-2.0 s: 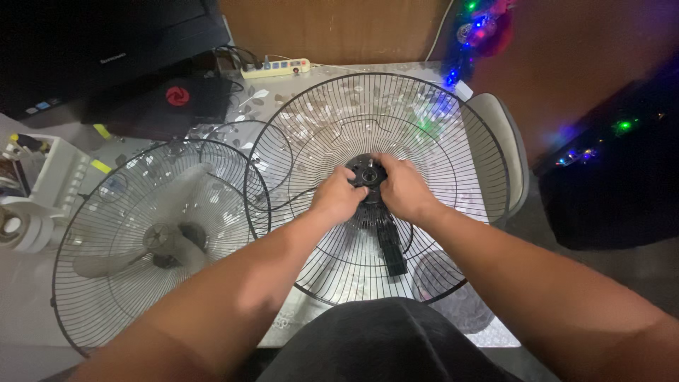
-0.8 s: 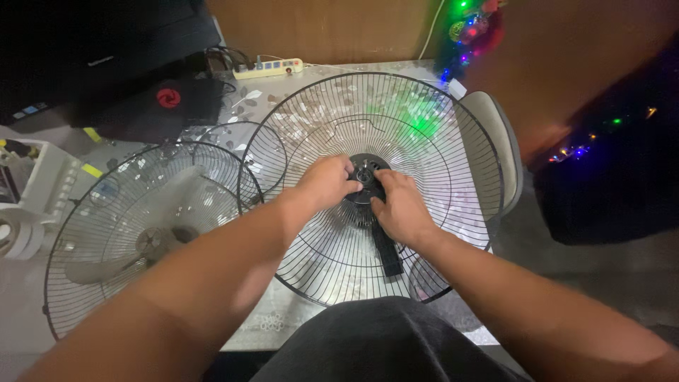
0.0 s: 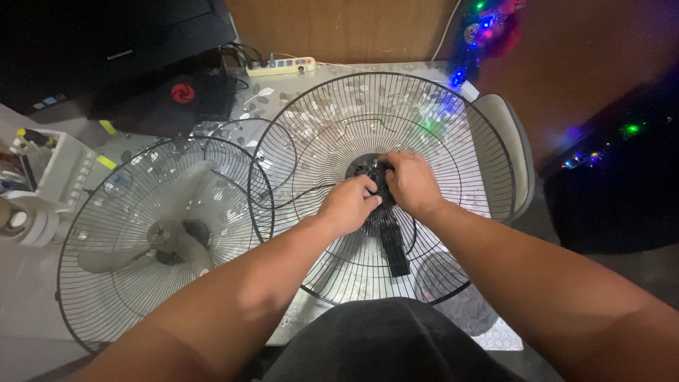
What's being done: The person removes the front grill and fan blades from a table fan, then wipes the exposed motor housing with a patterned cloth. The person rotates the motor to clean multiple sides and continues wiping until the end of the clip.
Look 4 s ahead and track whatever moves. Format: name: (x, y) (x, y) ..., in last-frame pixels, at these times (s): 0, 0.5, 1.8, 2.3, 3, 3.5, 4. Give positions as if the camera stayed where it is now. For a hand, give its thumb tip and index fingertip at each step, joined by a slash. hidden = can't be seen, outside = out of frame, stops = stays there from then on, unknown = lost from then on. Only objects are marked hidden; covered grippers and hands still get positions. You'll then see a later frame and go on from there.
black plastic locking ring nut: (376, 178) (372, 176) (376, 170) (369, 155) (314, 195) (204, 224) (224, 227)
left hand: (378, 201)/(371, 191) (354, 187)/(369, 148) (382, 183)/(364, 156) (374, 173)/(353, 139) (325, 211)/(303, 176) (222, 232)/(186, 214) (237, 235)/(213, 219)
right hand: (392, 173)/(382, 161) (386, 205)/(381, 187) (392, 202)/(390, 168) (385, 199)/(385, 161) (354, 228)/(351, 194) (294, 249)/(284, 218) (303, 241)/(294, 215)

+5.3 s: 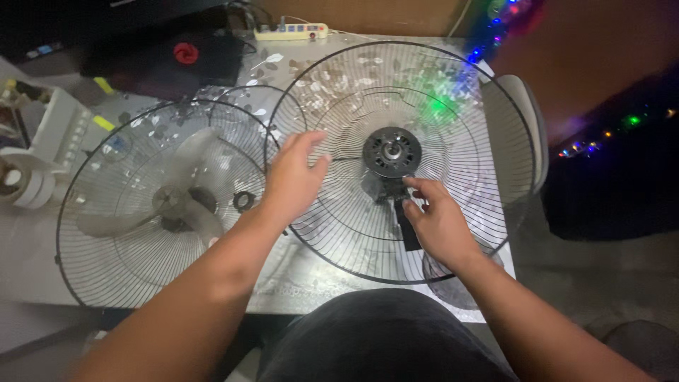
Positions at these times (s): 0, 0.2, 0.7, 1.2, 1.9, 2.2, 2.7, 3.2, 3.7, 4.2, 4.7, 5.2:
black wire fan grill with open hub: (392, 152) (392, 152) (396, 151) (396, 154) (389, 152) (392, 155) (396, 152) (400, 148) (397, 148) (399, 147) (392, 137) (369, 116)
black fan motor with neck: (388, 175) (388, 175) (396, 178) (391, 180) (382, 180) (387, 183) (389, 180) (390, 177) (384, 178) (386, 174) (371, 164) (371, 164)
left hand: (327, 156)/(322, 133) (370, 169)/(362, 133) (397, 157)/(398, 127) (389, 154)/(399, 121) (379, 147)/(378, 125) (393, 161)/(382, 118) (396, 170)/(385, 128) (405, 172)/(389, 127) (397, 142)/(391, 141) (388, 142)/(384, 121) (329, 128)/(323, 105) (255, 106)/(252, 81)
right hand: (407, 206)/(408, 181) (414, 199)/(416, 175) (424, 187)/(428, 161) (407, 178)/(408, 155) (399, 163)/(400, 145) (419, 170)/(423, 150) (482, 173)/(491, 150) (512, 195)/(528, 183) (517, 191)/(531, 173) (512, 201)/(520, 182) (512, 199)/(516, 180) (513, 180)/(516, 155)

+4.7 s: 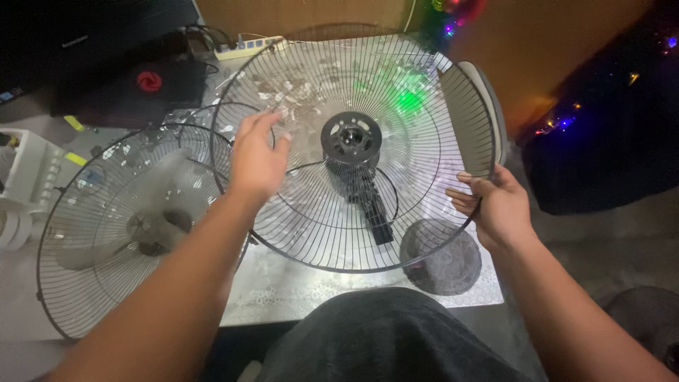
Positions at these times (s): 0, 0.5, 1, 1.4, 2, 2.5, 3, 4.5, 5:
black wire fan grill with open hub: (351, 138) (322, 119) (222, 146) (138, 188) (116, 230) (123, 227) (151, 238) stops
left hand: (287, 137)/(278, 116) (202, 125)/(196, 103) (135, 186)/(116, 161) (141, 228)/(110, 201) (154, 257)/(122, 235) (165, 262)/(136, 243) (180, 248)/(157, 227) (331, 189)/(320, 159) (340, 179)/(322, 145)
right hand: (472, 181)/(475, 163) (464, 162)/(465, 139) (369, 164)/(370, 141) (266, 181)/(266, 163) (217, 209)/(219, 189) (218, 204)/(222, 186) (231, 205)/(246, 181) (377, 193)/(378, 182) (379, 190)/(382, 180)

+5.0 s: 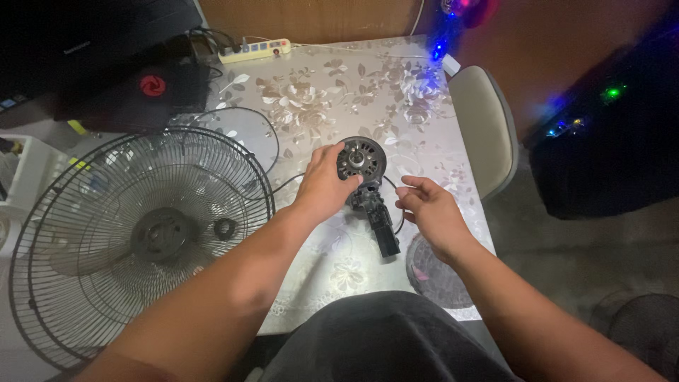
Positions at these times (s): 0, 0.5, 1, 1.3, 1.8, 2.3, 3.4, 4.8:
black fan motor with neck: (361, 172) (362, 176) (362, 178) (364, 180) (367, 185) (373, 181) (347, 179) (342, 168)
left hand: (359, 181)/(339, 145) (369, 197)/(335, 138) (364, 199)/(327, 138) (362, 204)/(333, 139) (359, 210)/(352, 144) (362, 201)/(363, 142) (338, 205)/(325, 144) (336, 186)/(313, 142)
right hand: (401, 193)/(401, 182) (403, 199)/(402, 188) (388, 207)/(391, 183) (385, 203)/(391, 183) (387, 204)/(387, 189) (390, 201)/(392, 186) (384, 202)/(384, 181) (384, 217)/(382, 197)

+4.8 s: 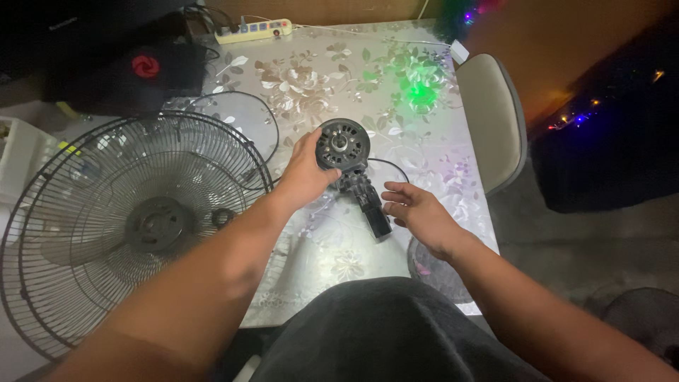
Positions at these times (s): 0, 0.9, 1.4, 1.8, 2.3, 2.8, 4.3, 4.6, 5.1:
round grey and red floral cloth: (438, 270) (438, 270) (442, 256) (444, 258) (421, 217) (365, 215) (389, 199) (367, 188) (375, 192)
left hand: (339, 174)/(315, 128) (339, 184)/(321, 150) (347, 195)/(331, 161) (346, 196)/(334, 165) (366, 170)/(375, 176) (363, 180)/(369, 178) (334, 199)/(331, 190) (351, 200)/(349, 195) (373, 215)/(355, 201)
right hand: (388, 207)/(386, 186) (455, 218)/(457, 202) (445, 248)/(447, 225) (457, 242)/(465, 238) (413, 192)/(413, 175) (396, 194)/(396, 175) (418, 179)/(417, 163) (388, 177)/(393, 157) (393, 180)/(393, 179)

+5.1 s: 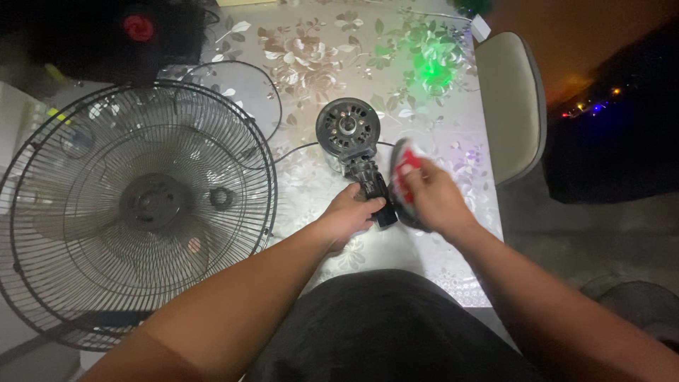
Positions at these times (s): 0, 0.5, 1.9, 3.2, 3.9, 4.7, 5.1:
round grey and red floral cloth: (405, 185) (377, 183) (386, 207) (385, 224) (379, 229) (387, 221) (361, 204)
left hand: (382, 201)/(362, 185) (385, 207)/(373, 192) (366, 214)/(365, 200) (362, 220)/(359, 194) (359, 216)/(354, 183) (364, 214)/(353, 186) (361, 218)/(354, 192)
right hand: (407, 166)/(406, 165) (378, 182)/(379, 180) (384, 188)/(377, 191) (372, 194)/(373, 193) (368, 201)/(359, 191) (387, 203)/(373, 196) (367, 184)/(366, 178)

